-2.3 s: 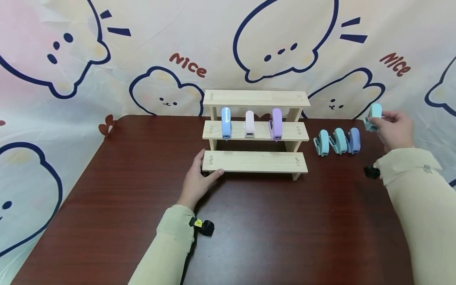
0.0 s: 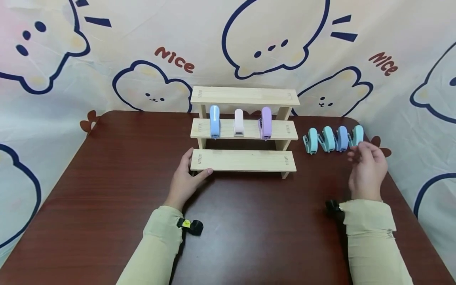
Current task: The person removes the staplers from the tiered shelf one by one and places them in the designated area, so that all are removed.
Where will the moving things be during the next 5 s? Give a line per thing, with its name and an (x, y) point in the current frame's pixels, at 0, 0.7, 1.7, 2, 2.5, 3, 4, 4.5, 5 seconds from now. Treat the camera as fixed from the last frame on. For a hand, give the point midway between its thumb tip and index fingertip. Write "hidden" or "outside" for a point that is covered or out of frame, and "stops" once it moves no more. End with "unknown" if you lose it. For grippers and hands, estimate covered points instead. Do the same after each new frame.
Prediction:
purple stapler: (266, 123) (266, 123) (274, 124) (290, 125) (315, 123) (345, 127) (362, 152) (358, 154) (358, 155)
right hand: (355, 142) (284, 121) (274, 131) (291, 131) (316, 128) (344, 132) (359, 153) (355, 158) (355, 159)

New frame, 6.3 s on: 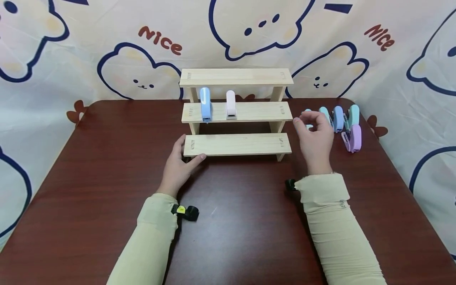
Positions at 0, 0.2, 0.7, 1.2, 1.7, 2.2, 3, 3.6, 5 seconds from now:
pale pink stapler: (231, 105) (231, 105) (231, 105) (231, 105) (234, 104) (254, 103) (318, 109) (344, 126) (339, 140)
right hand: (294, 115) (278, 119) (245, 116) (226, 112) (233, 111) (252, 110) (314, 116) (339, 131) (334, 142)

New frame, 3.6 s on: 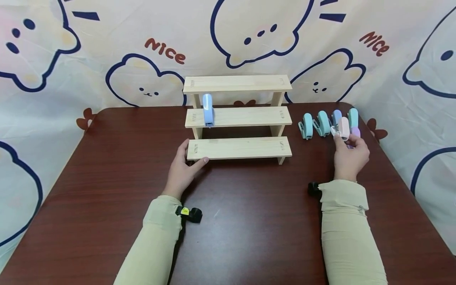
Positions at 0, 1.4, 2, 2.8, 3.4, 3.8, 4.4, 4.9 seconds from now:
pale pink stapler: (342, 128) (337, 142) stops
right hand: (337, 134) (334, 145) (341, 137) (300, 122) (246, 136) (221, 137) (202, 119) (200, 117)

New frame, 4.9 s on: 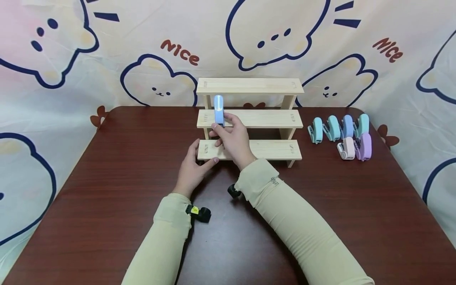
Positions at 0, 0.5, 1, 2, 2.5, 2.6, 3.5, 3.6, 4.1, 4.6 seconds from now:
light blue stapler: (219, 111) (224, 117) (241, 124) (292, 136) (321, 139) (326, 140) (331, 146) (330, 146) (331, 145) (333, 145)
right hand: (212, 118) (219, 126) (235, 133) (286, 144) (314, 146) (318, 147) (331, 150) stops

